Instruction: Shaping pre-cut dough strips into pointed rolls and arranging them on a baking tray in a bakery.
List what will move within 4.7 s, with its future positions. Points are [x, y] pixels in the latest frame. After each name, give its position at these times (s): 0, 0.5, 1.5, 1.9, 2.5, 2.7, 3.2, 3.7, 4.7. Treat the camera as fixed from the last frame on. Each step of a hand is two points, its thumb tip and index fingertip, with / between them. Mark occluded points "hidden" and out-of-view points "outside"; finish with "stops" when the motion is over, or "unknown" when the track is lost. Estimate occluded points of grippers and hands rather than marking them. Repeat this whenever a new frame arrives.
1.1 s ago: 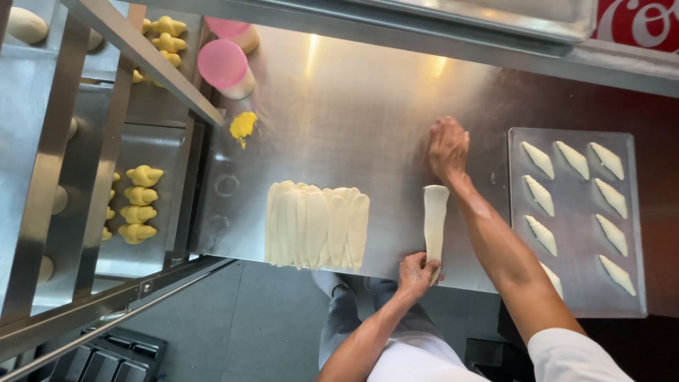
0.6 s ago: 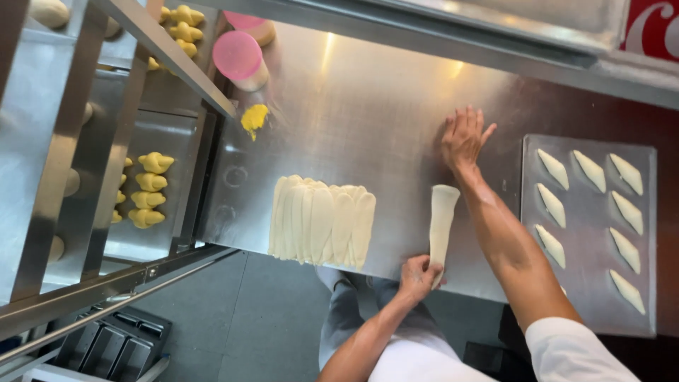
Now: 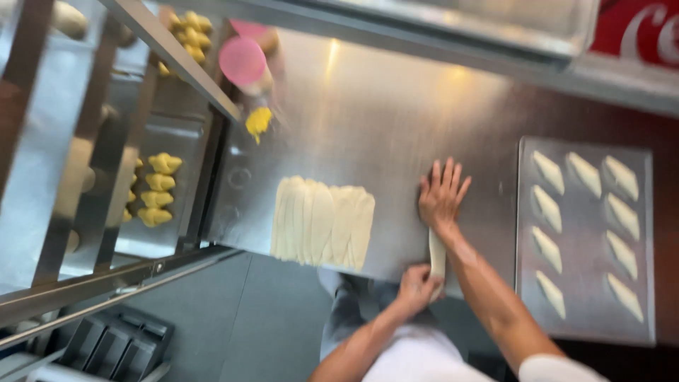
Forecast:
pale dough piece: [437, 244] [438, 245] [439, 246] [442, 215] [438, 249] [435, 242] [435, 214] [432, 243] [423, 241]
left hand: [441, 280]/[439, 280] [437, 294]/[436, 295] [441, 267]/[440, 266] [445, 242]/[445, 240] [443, 278]/[445, 280] [440, 282]/[442, 281] [436, 241]/[440, 246] [434, 276]/[439, 278] [429, 276]/[435, 279]
right hand: [423, 179]/[436, 164] [414, 238]/[428, 215] [421, 185]/[438, 168] [450, 211]/[443, 196] [422, 191]/[436, 175] [440, 242]/[439, 226] [418, 161]/[427, 147] [431, 247]/[434, 230] [423, 251]/[428, 230]

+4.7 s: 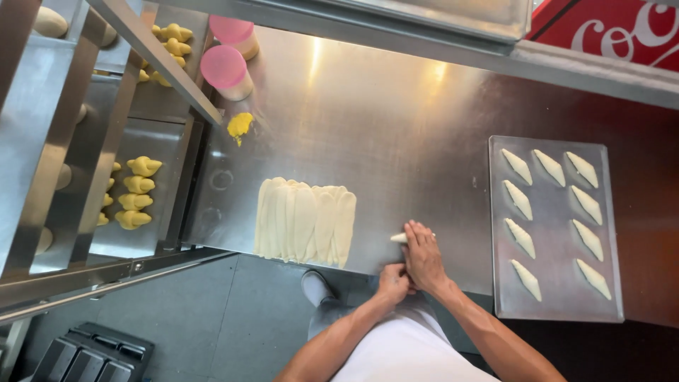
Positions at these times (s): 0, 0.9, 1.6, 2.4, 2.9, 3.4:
pale dough piece: [402, 238] [397, 212] [422, 209] [415, 205] [408, 235] [529, 229]
left hand: [410, 272]/[416, 275] [413, 253]/[420, 258] [417, 223]/[414, 221] [414, 241]/[411, 235] [422, 244]/[415, 238] [533, 233]/[528, 223]
right hand: [403, 247]/[407, 226] [395, 198]/[405, 184] [425, 216]/[428, 205] [424, 186]/[430, 180] [428, 243]/[421, 226] [560, 236]/[558, 226]

